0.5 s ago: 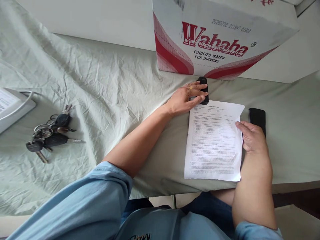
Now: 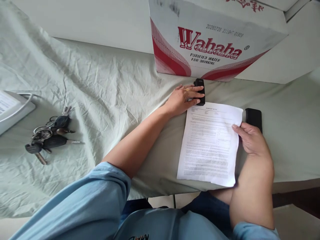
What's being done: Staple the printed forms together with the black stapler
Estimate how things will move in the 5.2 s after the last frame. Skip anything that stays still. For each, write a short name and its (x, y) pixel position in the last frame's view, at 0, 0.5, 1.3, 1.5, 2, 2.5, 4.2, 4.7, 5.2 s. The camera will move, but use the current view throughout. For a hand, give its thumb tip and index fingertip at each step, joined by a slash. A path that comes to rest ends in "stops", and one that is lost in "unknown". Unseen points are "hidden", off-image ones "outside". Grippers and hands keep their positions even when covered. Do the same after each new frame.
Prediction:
stack of printed white forms: (210, 143) (215, 138) (217, 137) (217, 138) (214, 137) (213, 134) (237, 99) (249, 114) (222, 121)
left hand: (197, 102)/(204, 97) (207, 94)/(192, 106) (209, 93)/(182, 100) (206, 85)/(186, 102) (208, 86)/(186, 103) (206, 89)/(187, 103) (194, 98)/(190, 89) (197, 110)/(185, 106) (200, 101)/(186, 104)
right hand: (231, 125)/(231, 126) (240, 125)/(239, 124) (242, 121)/(246, 121) (241, 121)/(244, 122) (237, 119)/(240, 118) (237, 117)/(243, 119) (247, 139)/(265, 127) (244, 130)/(254, 116) (264, 140)/(257, 128)

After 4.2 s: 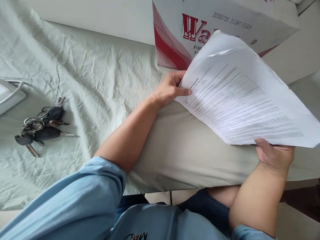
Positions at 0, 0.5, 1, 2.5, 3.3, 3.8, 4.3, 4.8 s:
stack of printed white forms: (240, 97) (251, 113) (224, 120) (242, 98) (242, 103) (236, 110) (224, 161) (223, 150)
black stapler: (201, 81) (201, 81) (201, 81) (201, 81) (201, 81) (201, 81) (201, 89) (201, 88)
left hand: (195, 94)/(192, 85) (198, 107)/(186, 103) (202, 97)/(186, 101) (205, 117)/(189, 113) (200, 117)/(188, 115) (202, 115)/(190, 115) (200, 90)/(193, 101) (199, 94)/(186, 100)
right hand: (247, 138)/(267, 127) (245, 130)/(255, 116) (264, 140)/(257, 128) (256, 118)/(250, 115) (261, 117)/(259, 115) (254, 117)/(252, 118) (234, 134)/(231, 137) (235, 131)/(231, 132)

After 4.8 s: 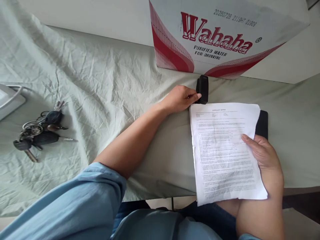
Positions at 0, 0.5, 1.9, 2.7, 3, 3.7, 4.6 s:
stack of printed white forms: (226, 153) (223, 150) (220, 145) (215, 134) (213, 137) (220, 131) (219, 130)
black stapler: (202, 89) (202, 89) (202, 89) (203, 81) stops
left hand: (200, 95)/(187, 102) (195, 108)/(193, 110) (192, 98)/(205, 98) (205, 76)/(183, 97) (212, 100)/(188, 100) (195, 94)/(191, 100) (212, 96)/(188, 101)
right hand: (239, 134)/(234, 134) (237, 130)/(234, 130) (235, 129)/(235, 129) (235, 125)/(235, 123) (236, 121)/(239, 118) (255, 117)/(260, 120) (260, 117)/(265, 118)

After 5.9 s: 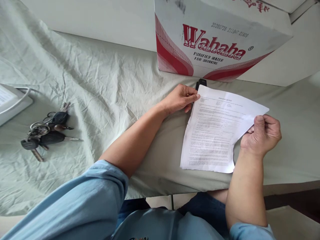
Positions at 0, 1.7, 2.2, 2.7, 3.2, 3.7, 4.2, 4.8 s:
stack of printed white forms: (217, 129) (227, 123) (250, 121) (249, 108) (219, 144) (215, 153) (211, 151) (210, 145)
left hand: (199, 97)/(192, 104) (203, 107)/(198, 108) (200, 112)/(200, 98) (203, 103)/(196, 103) (205, 117)/(193, 115) (199, 118)/(198, 115) (195, 114)/(193, 103) (190, 104)/(191, 94)
right hand: (258, 114)/(258, 120) (271, 145)/(261, 140) (251, 149)/(271, 128) (251, 143)/(253, 130) (270, 144)/(259, 131) (235, 127)/(243, 140) (228, 126)/(237, 137) (228, 122)/(234, 132)

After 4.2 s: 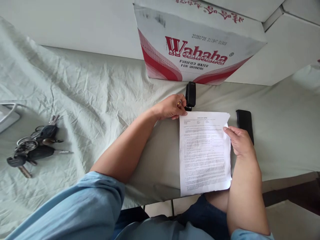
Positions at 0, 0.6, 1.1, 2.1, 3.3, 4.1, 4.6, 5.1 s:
stack of printed white forms: (205, 153) (204, 147) (205, 144) (207, 152) (207, 139) (214, 130) (212, 128) (212, 127)
left hand: (187, 117)/(184, 107) (182, 108)/(182, 99) (179, 106)/(181, 99) (188, 92)/(190, 100) (193, 109)/(181, 107) (192, 86)/(187, 95) (186, 83)/(184, 87) (191, 94)/(191, 99)
right hand: (219, 127)/(229, 137) (219, 123)/(226, 132) (223, 119)/(225, 124) (230, 130)/(228, 130) (229, 123)/(232, 123) (240, 119)/(245, 120) (237, 117)/(240, 115) (240, 116)/(243, 115)

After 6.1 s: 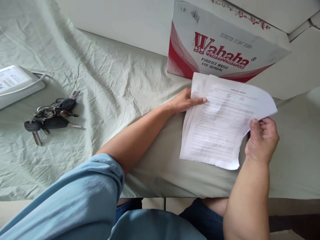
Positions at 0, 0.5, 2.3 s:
stack of printed white forms: (221, 121) (224, 74) (228, 115)
left hand: (211, 101)/(206, 100) (196, 72)/(200, 75) unknown
right hand: (252, 119)/(255, 120) (243, 121)/(229, 123) (250, 133)/(252, 129)

